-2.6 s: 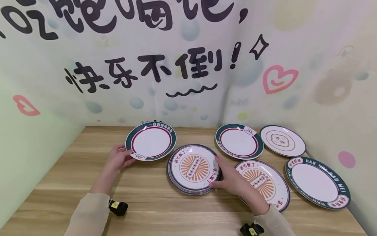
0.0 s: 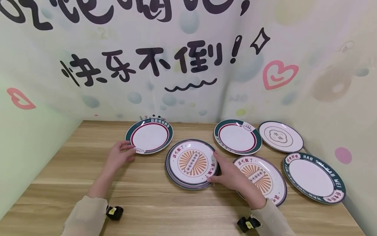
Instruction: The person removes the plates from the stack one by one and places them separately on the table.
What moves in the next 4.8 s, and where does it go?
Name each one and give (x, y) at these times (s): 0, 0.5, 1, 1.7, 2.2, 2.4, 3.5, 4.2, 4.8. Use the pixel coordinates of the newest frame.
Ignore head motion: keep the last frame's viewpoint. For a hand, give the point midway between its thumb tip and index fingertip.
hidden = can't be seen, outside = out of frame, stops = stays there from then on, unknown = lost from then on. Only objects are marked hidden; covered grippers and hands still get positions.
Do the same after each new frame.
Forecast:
white plate with orange sunburst: (192, 163) (192, 163) (192, 163) (192, 163) (192, 162) (192, 162) (189, 162) (182, 159) (176, 155)
left hand: (133, 145) (146, 148) (154, 151) (165, 156) (169, 158) (169, 158) (166, 155) (160, 151) (153, 148)

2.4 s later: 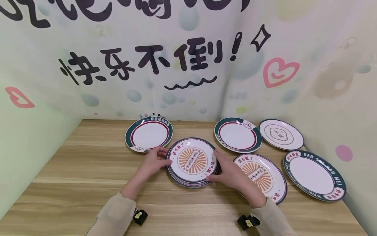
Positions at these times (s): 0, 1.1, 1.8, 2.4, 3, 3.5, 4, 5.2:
white plate with orange sunburst: (192, 160) (189, 160) (182, 158) (176, 154) (169, 148) (163, 144) (155, 139) (133, 132)
left hand: (169, 156) (166, 153) (160, 149) (153, 146) (146, 142) (139, 139) (132, 138) (111, 139)

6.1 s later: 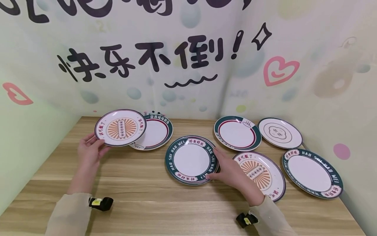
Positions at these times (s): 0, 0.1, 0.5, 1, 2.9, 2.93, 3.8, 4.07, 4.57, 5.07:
white plate with orange sunburst: (121, 128) (118, 128) (112, 128) (105, 129) (101, 134) stops
left hand: (101, 136) (99, 136) (94, 137) (87, 139) (83, 144) (83, 145) (81, 146) (78, 146) (81, 143) (88, 138)

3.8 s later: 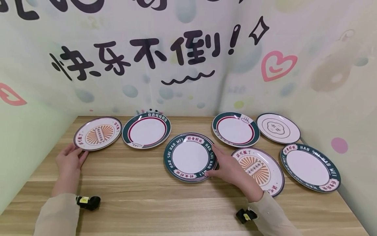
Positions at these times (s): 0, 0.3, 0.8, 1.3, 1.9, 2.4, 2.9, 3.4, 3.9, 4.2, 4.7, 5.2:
left hand: (78, 146) (76, 146) (78, 143) (85, 137) (98, 135) (113, 135) (128, 136) (139, 141) (148, 144) (152, 146) (158, 148) (162, 150)

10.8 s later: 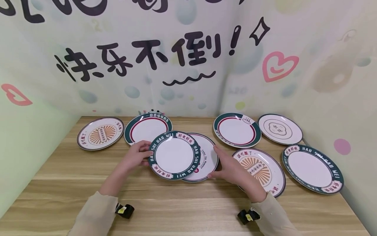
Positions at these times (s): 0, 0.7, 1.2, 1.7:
green-rimmed plate with white lettering: (174, 155) (155, 159) (133, 165) hidden
left hand: (153, 148) (133, 152) (111, 158) unknown

